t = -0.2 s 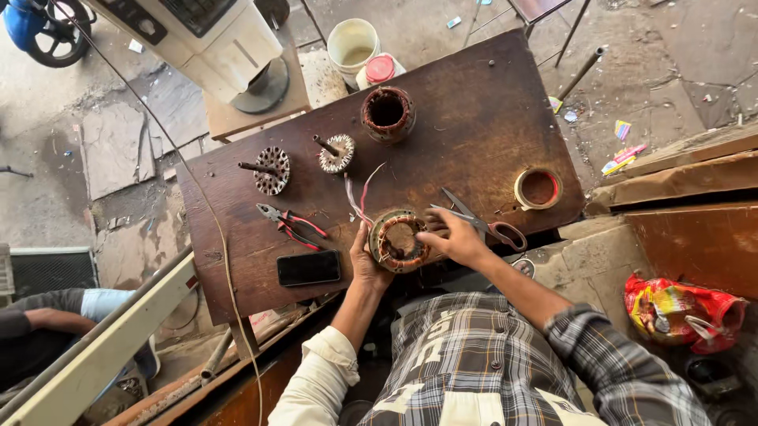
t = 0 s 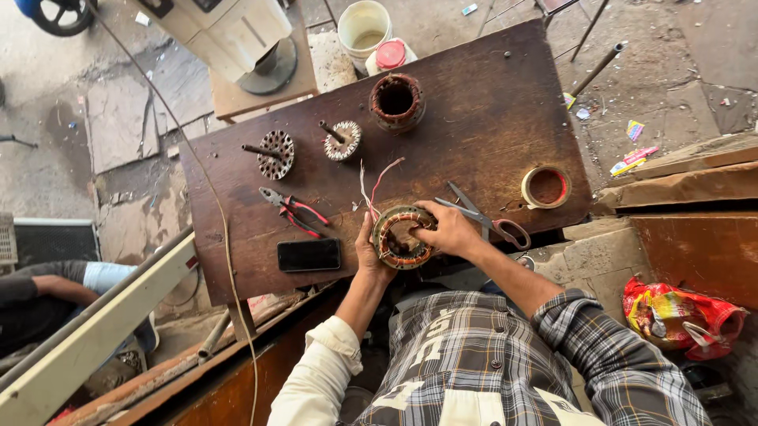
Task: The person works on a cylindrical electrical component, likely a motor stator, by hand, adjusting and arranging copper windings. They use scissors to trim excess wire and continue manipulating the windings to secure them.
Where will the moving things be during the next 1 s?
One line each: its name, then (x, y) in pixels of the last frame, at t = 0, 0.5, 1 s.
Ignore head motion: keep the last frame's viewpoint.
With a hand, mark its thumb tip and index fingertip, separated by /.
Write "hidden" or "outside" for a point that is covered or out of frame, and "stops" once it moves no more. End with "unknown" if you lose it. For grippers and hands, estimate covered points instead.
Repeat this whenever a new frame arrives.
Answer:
copper-wound motor stator with lead wires: (403, 237) (399, 243) (392, 226)
right hand: (415, 233)/(417, 204) (392, 231)/(379, 217) (429, 224)/(430, 204)

